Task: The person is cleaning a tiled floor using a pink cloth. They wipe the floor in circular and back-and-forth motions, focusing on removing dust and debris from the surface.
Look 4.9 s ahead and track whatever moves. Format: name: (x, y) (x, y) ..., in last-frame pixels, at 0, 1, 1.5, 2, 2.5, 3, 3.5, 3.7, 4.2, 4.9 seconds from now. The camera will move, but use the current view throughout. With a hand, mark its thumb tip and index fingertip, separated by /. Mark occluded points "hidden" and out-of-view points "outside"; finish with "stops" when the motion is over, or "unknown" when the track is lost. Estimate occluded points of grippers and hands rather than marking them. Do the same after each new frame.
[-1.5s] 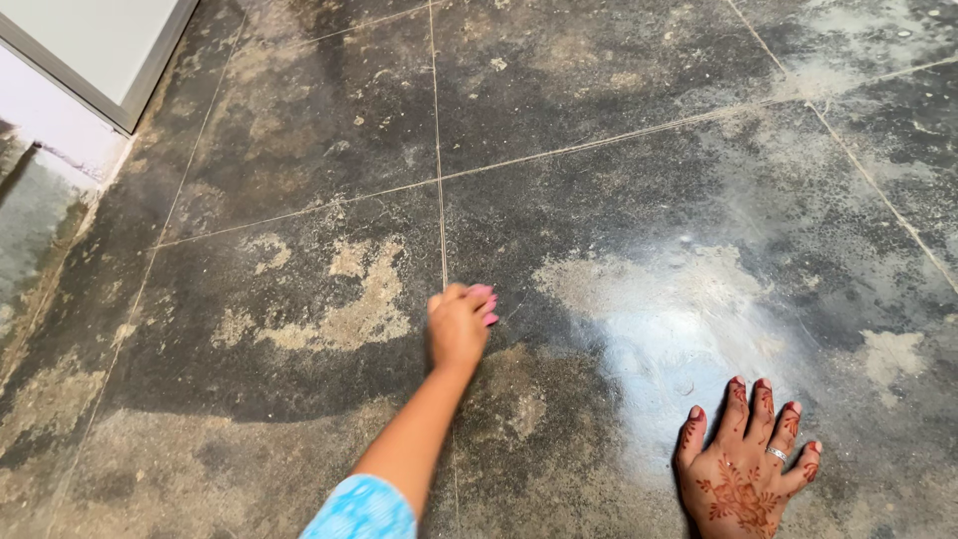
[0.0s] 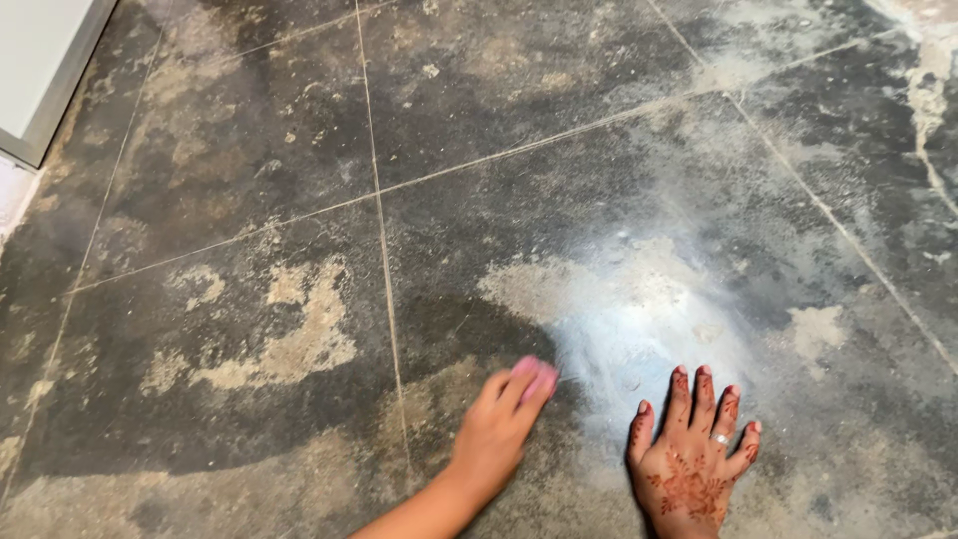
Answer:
pink cloth: (534, 377) (398, 345) (542, 420) (573, 310) (476, 320) (616, 491) (589, 316) (664, 340) (769, 328) (809, 295)
left hand: (515, 414)/(548, 377) (399, 358)/(409, 342) (528, 440)/(555, 434) (565, 320)/(581, 317) (477, 332)/(488, 321) (606, 515)/(640, 514) (593, 331)/(599, 317) (642, 354)/(667, 345) (741, 331)/(765, 333) (948, 428)/(940, 416)
right hand: (648, 410)/(685, 373) (646, 412)/(683, 373) (645, 408)/(675, 368) (648, 412)/(678, 369) (649, 412)/(673, 365) (811, 433)/(786, 398) outside/(906, 315) outside/(929, 310) outside outside

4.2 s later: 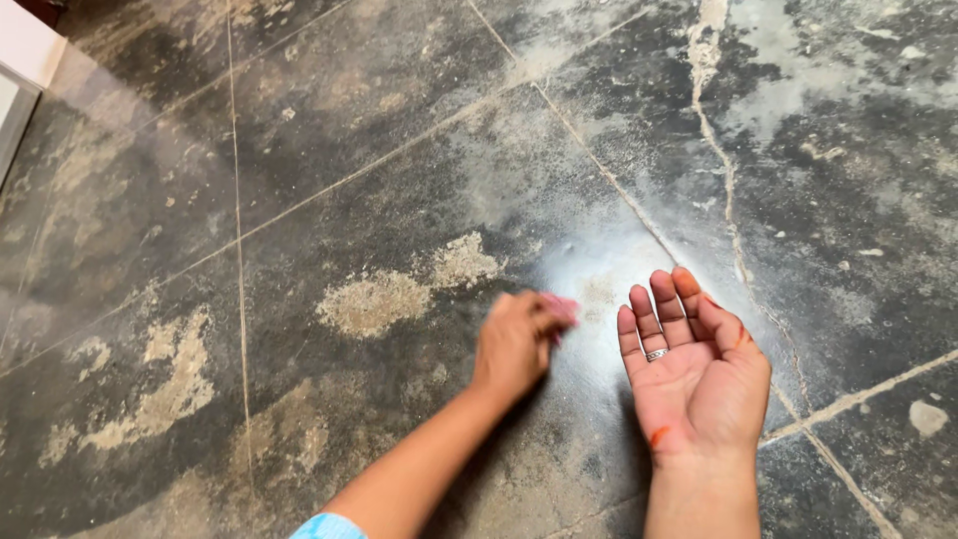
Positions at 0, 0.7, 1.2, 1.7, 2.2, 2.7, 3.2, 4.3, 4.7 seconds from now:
pink cloth: (558, 311) (595, 273) (621, 246) (599, 196) (779, 421) (640, 202) (523, 202) (528, 268) (528, 276)
left hand: (535, 318)/(552, 317) (720, 390)/(724, 377) (619, 252)/(636, 263) (605, 211)/(614, 216) (750, 452)/(778, 433) (645, 219)/(635, 215) (525, 222)/(543, 208) (516, 287)/(535, 284) (517, 308)/(538, 286)
right hand: (708, 301)/(680, 277) (867, 341)/(842, 312) outside outside outside (956, 360)/(913, 339) (955, 364)/(922, 342) (872, 329)/(846, 311) (630, 299)/(694, 264)

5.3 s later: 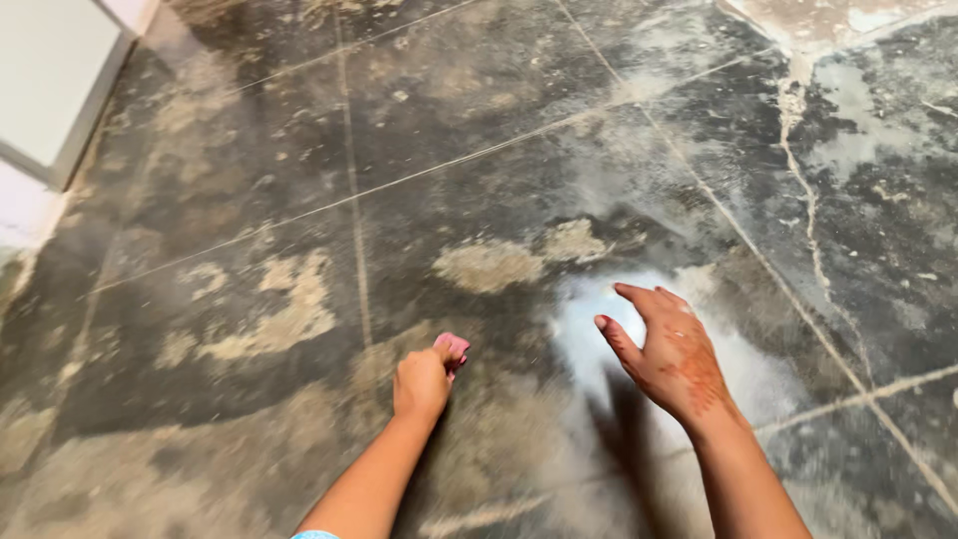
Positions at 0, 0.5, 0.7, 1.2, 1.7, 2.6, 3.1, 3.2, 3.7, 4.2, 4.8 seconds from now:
pink cloth: (452, 350) (360, 400) (234, 412) (212, 393) (204, 439) outside (666, 377) (697, 335) (755, 303) (444, 253) (486, 286)
left hand: (450, 366)/(453, 351) (326, 411)/(341, 362) (216, 418)/(252, 377) (132, 400)/(183, 347) (197, 417)/(188, 365) unknown
right hand: (597, 320)/(618, 285) (325, 476)/(353, 395) (238, 473)/(272, 389) (253, 400)/(274, 388) (197, 453)/(217, 423) (812, 507)/(680, 428) (802, 279)/(749, 258) (836, 273)/(784, 256) outside (558, 237)/(539, 235) (545, 262)/(571, 237)

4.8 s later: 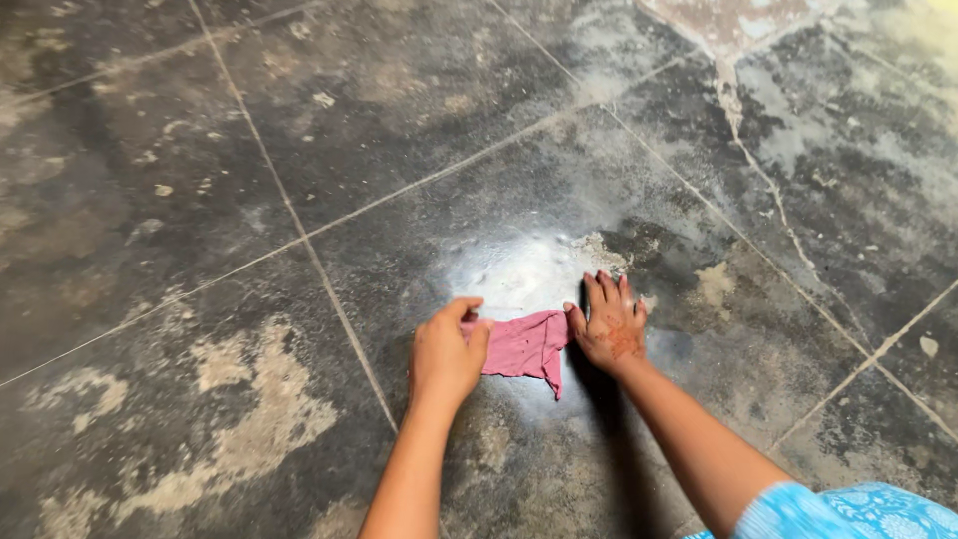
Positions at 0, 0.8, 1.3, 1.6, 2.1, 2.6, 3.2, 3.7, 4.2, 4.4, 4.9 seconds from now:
pink cloth: (522, 346) (530, 347) (543, 323) (446, 292) (475, 249) (494, 270) (554, 265) (526, 279) (471, 287) (458, 305) (411, 303)
left hand: (485, 322)/(474, 300) (527, 322)/(532, 308) (554, 330)/(547, 325) (489, 284)/(483, 270) (487, 259)/(481, 251) (517, 300)/(522, 282) (538, 287)/(549, 266) (517, 304)/(518, 270) (535, 335)/(485, 279) (509, 344)/(474, 298) (404, 300)/(406, 275)
right hand: (569, 305)/(587, 274) (571, 315)/(589, 282) (568, 317)/(583, 284) (564, 311)/(582, 278) (567, 313)/(581, 277) (568, 312)/(584, 278) (566, 313)/(581, 279) (567, 315)/(582, 280) (564, 314)/(580, 280) (566, 314)/(583, 279) (515, 263)/(535, 227)

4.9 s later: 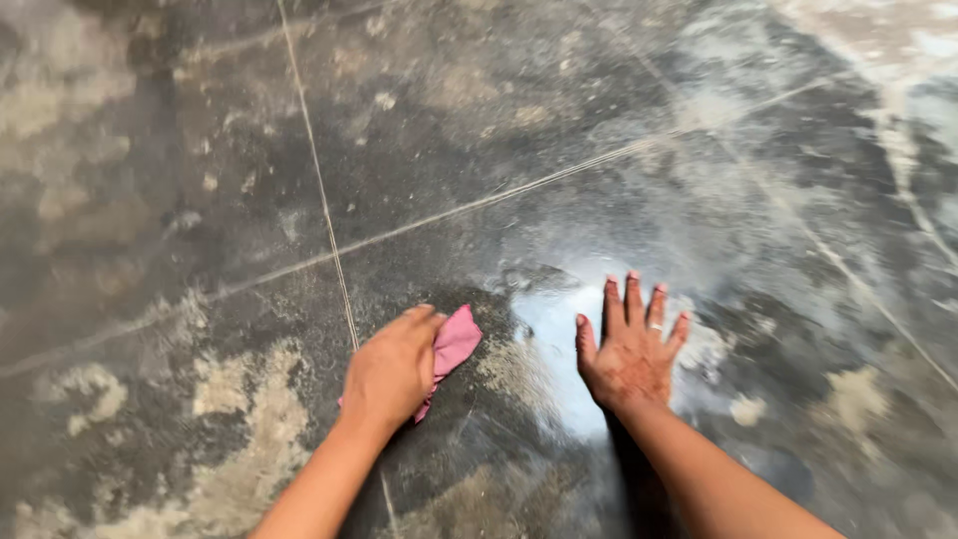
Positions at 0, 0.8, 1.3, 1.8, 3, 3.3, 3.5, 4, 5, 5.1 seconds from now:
pink cloth: (442, 347) (422, 351) (438, 314) (246, 303) (314, 258) (423, 325) (474, 361) (411, 268) (485, 371) (511, 426)
left hand: (433, 342)/(442, 311) (449, 333)/(434, 336) (487, 316)/(487, 304) (263, 255)/(248, 234) (316, 237)/(269, 221) (478, 292)/(476, 254) (564, 338)/(563, 278) (432, 238)/(402, 214) (508, 374)/(476, 321) (535, 424)/(504, 364)
right hand: (580, 316)/(614, 274) (577, 306)/(612, 266) (577, 307)/(610, 267) (574, 305)/(607, 266) (573, 305)/(605, 266) (572, 306)/(605, 266) (574, 309)/(605, 265) (572, 305)/(604, 266) (578, 323)/(607, 281) (597, 341)/(620, 303)

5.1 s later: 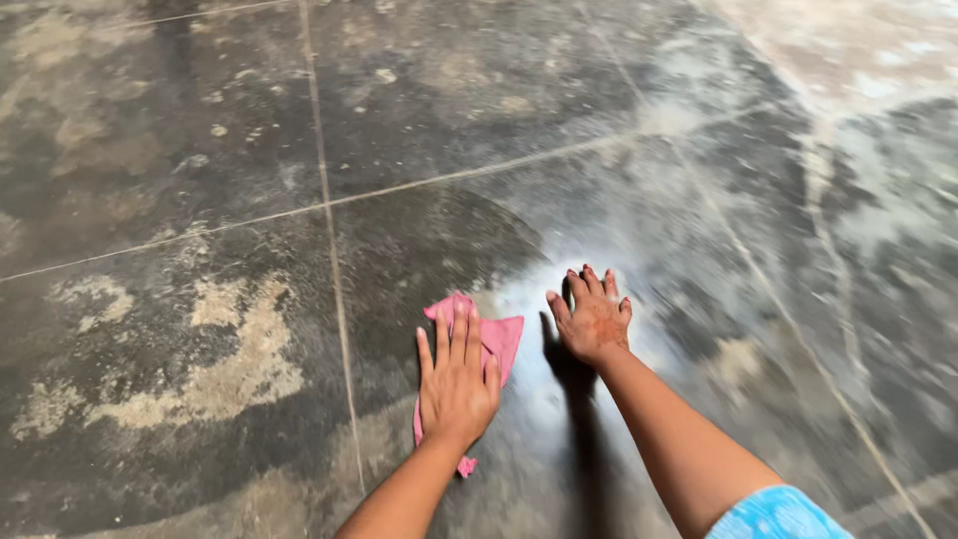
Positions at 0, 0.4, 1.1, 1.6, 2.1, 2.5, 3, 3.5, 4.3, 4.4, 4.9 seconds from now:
pink cloth: (472, 356) (520, 422) (613, 234) (753, 372) (591, 312) (534, 349) (488, 263) (602, 181) (595, 157) (573, 172) (515, 258)
left hand: (491, 357)/(469, 306) (542, 438)/(543, 390) (642, 252)/(622, 224) (807, 399)/(811, 369) (607, 317)/(604, 273) (556, 357)/(553, 306) (506, 266)/(502, 221) (645, 176)/(629, 154) (618, 162)/(604, 131) (593, 176)/(577, 144) (543, 256)/(513, 228)
right hand: (551, 299)/(574, 271) (697, 420)/(712, 378) (908, 346)/(877, 324) (935, 362)/(910, 342) (820, 330)/(787, 315) (670, 366)/(711, 330) (665, 301)/(713, 267) (674, 295)/(722, 262) stops

